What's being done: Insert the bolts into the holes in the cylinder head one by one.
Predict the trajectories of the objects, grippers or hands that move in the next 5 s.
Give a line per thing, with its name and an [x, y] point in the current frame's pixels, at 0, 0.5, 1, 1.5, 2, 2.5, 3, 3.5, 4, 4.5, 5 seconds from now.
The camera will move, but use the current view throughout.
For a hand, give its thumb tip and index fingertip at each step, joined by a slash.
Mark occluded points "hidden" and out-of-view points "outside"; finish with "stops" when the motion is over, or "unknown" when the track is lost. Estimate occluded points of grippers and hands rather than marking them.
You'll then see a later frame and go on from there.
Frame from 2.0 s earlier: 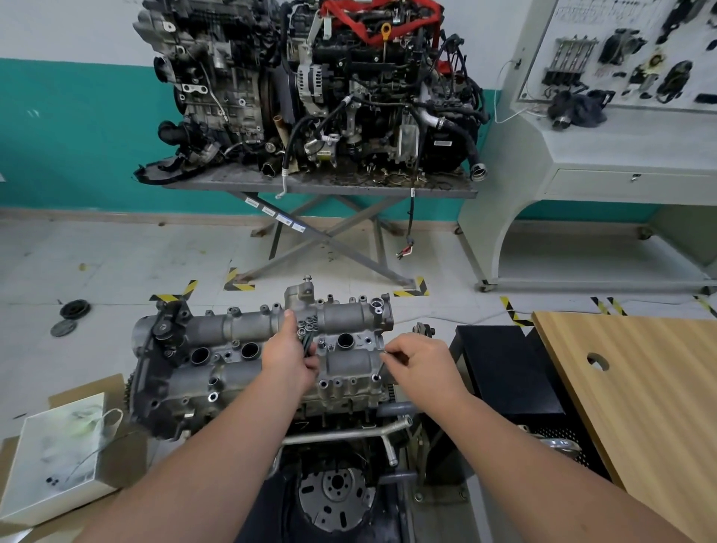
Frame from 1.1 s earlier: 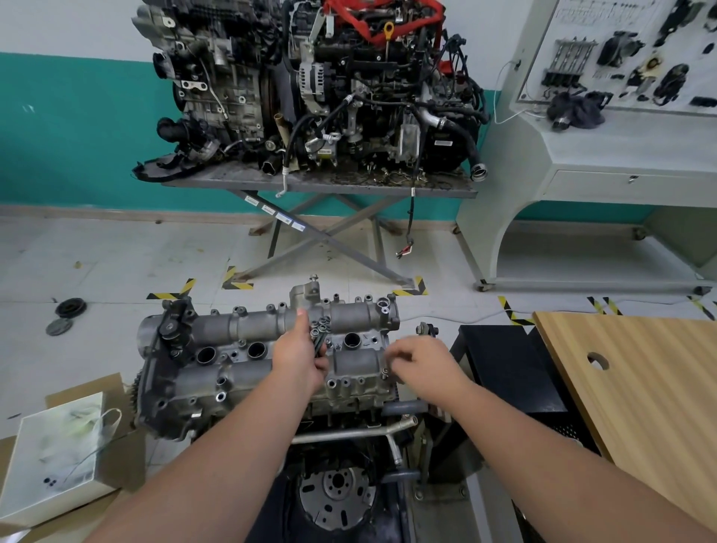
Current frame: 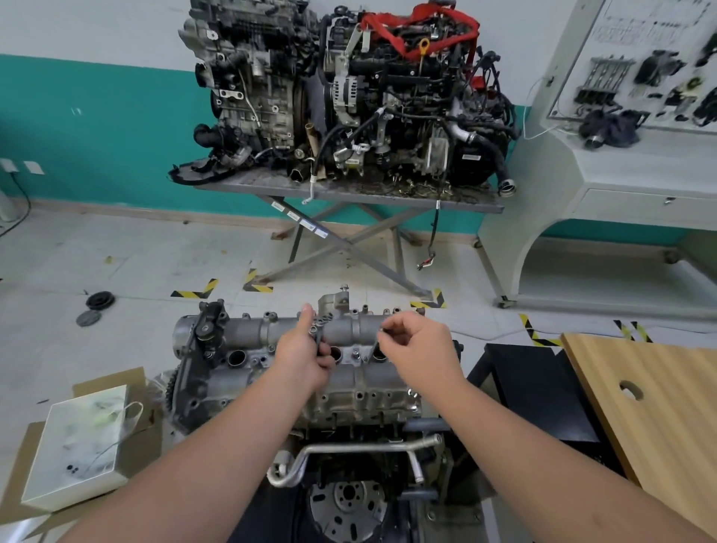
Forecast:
bunch of steel bolts: [319, 328] [303, 334] [306, 337] [296, 351] [256, 343] [246, 342] [250, 343] stops
steel bolt: [376, 345] [362, 381] [359, 394] stops
steel bolt: hidden hidden hidden [304, 340] [325, 367] [323, 384] [314, 386] [318, 386] [300, 392] stops
left hand: [314, 304]/[323, 317] [298, 315]/[308, 337] [298, 313]/[310, 337] [303, 323]/[306, 353] [258, 317]/[263, 341] [248, 319]/[256, 339] [251, 318]/[260, 338] stops
right hand: [379, 334]/[376, 329] [366, 370]/[360, 375] [363, 392]/[354, 393] [309, 343]/[295, 322] [324, 358]/[323, 351] [323, 365]/[323, 361] [315, 380]/[309, 380] [318, 371]/[311, 374] [297, 375]/[290, 373] [304, 392]/[305, 401] [298, 377]/[300, 372]

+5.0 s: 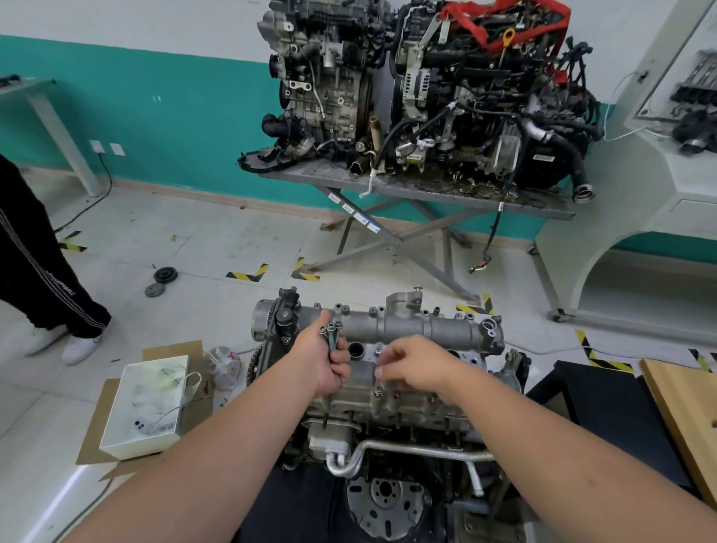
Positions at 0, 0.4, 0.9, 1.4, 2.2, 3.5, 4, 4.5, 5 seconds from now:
bunch of steel bolts: [332, 335] [340, 343] [290, 316] [285, 307] [292, 320] [409, 315] [397, 329] [407, 336] [408, 338]
steel bolt: hidden [348, 333] [346, 321] [324, 377] [322, 386] hidden hidden hidden hidden
steel bolt: hidden hidden hidden hidden hidden [423, 304] [473, 276] [481, 302] [473, 313]
left hand: [330, 311]/[341, 336] [342, 310]/[355, 339] [305, 301]/[299, 315] [297, 290]/[293, 307] [302, 301]/[298, 319] [403, 288]/[417, 313] [388, 299]/[397, 317] stops
right hand: [375, 374]/[376, 369] [347, 339]/[329, 322] [352, 306]/[350, 293] [326, 367]/[318, 363] [332, 408]/[317, 393] [400, 312]/[410, 306] [473, 270]/[480, 265] [478, 289]/[477, 289] [473, 309]/[472, 311]

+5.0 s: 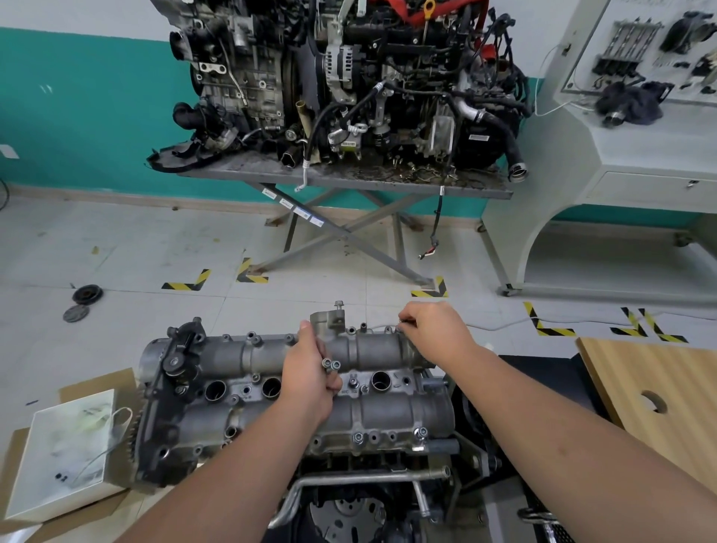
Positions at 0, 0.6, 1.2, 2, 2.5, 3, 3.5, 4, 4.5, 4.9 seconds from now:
bunch of steel bolts: [330, 366] [333, 364] [334, 364] [327, 362] [322, 359] [305, 357] [303, 360] [308, 361] stops
steel bolt: [400, 328] [400, 327] [398, 328] [400, 326] [397, 318] [354, 321] stops
left hand: [306, 322]/[318, 348] [311, 320]/[322, 346] [313, 320]/[335, 339] [310, 326]/[321, 349] [306, 324]/[321, 343] [290, 327]/[308, 341] [288, 329]/[304, 349] [293, 326]/[307, 348] [297, 325]/[310, 349] [301, 324]/[312, 350]
right hand: [401, 321]/[402, 323] [417, 329]/[406, 332] [342, 368]/[333, 345] [404, 318]/[412, 316] [404, 298]/[407, 309] [361, 305]/[368, 317] [353, 321]/[358, 333] [338, 333]/[359, 325] [341, 333]/[357, 323] [333, 332]/[357, 320]

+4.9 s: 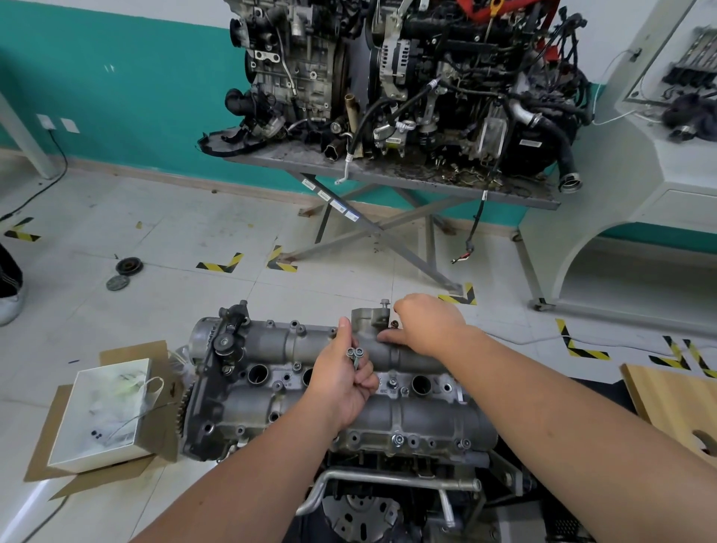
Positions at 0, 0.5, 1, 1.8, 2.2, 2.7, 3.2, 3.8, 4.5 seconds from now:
bunch of steel bolts: [355, 356] [356, 356] [358, 356] [378, 368] [381, 375] [385, 383] [370, 386] [369, 381] [377, 386]
left hand: [346, 318]/[356, 346] [346, 318]/[357, 346] [348, 318]/[357, 346] [366, 319]/[376, 344] [384, 327]/[389, 352] [378, 327]/[369, 357] [373, 319]/[370, 348] [362, 317]/[366, 341] [369, 323]/[358, 353]
right hand: [376, 330]/[399, 321] [385, 315]/[402, 322] [390, 324]/[404, 333] [390, 322]/[397, 329] [382, 325]/[400, 327] [384, 325]/[401, 331] [378, 428]/[385, 376] [381, 422]/[372, 387] [400, 315]/[408, 333]

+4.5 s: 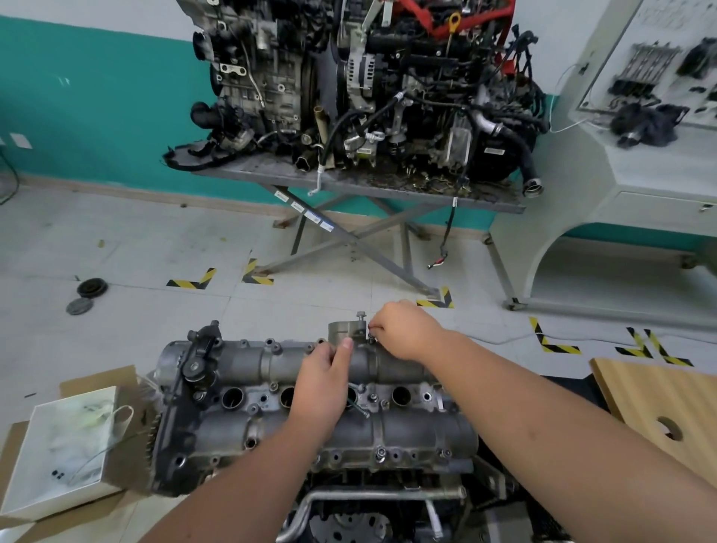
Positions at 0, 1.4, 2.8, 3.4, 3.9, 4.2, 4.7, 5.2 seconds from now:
right hand: [377, 326]/[386, 344] [369, 342]/[381, 343] [374, 332]/[375, 338] [371, 331]/[377, 339] [369, 336]/[380, 340] [362, 345]/[391, 338] [356, 343]/[377, 330] [362, 340]/[379, 330]

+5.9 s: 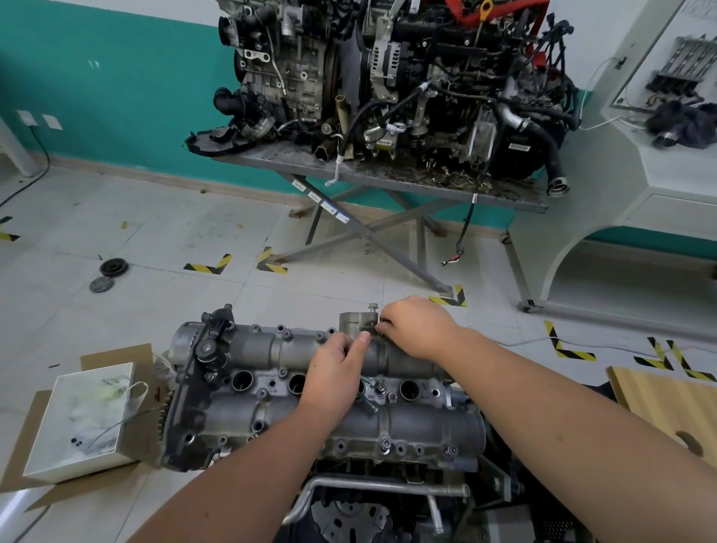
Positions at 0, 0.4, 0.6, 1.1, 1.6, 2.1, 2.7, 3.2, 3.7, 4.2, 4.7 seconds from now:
bunch of steel bolts: [369, 393] [367, 394] [359, 402] [352, 402] [307, 367] [259, 363] [262, 376] [262, 374] [261, 381] stops
left hand: [363, 332]/[353, 359] [363, 331]/[352, 358] [356, 333]/[345, 361] [351, 334]/[344, 359] [290, 296]/[296, 326] [245, 298]/[248, 331] [243, 315]/[251, 341] [242, 315]/[254, 343] [240, 319]/[252, 346] [245, 320]/[247, 352] [245, 321]/[246, 351]
right hand: [376, 318]/[387, 326] [380, 336]/[400, 335] [382, 357]/[409, 346] [380, 372]/[403, 335] [413, 341]/[439, 341] [443, 401]/[440, 392] [453, 406]/[450, 413] [456, 406]/[466, 410] [388, 323]/[389, 327] stops

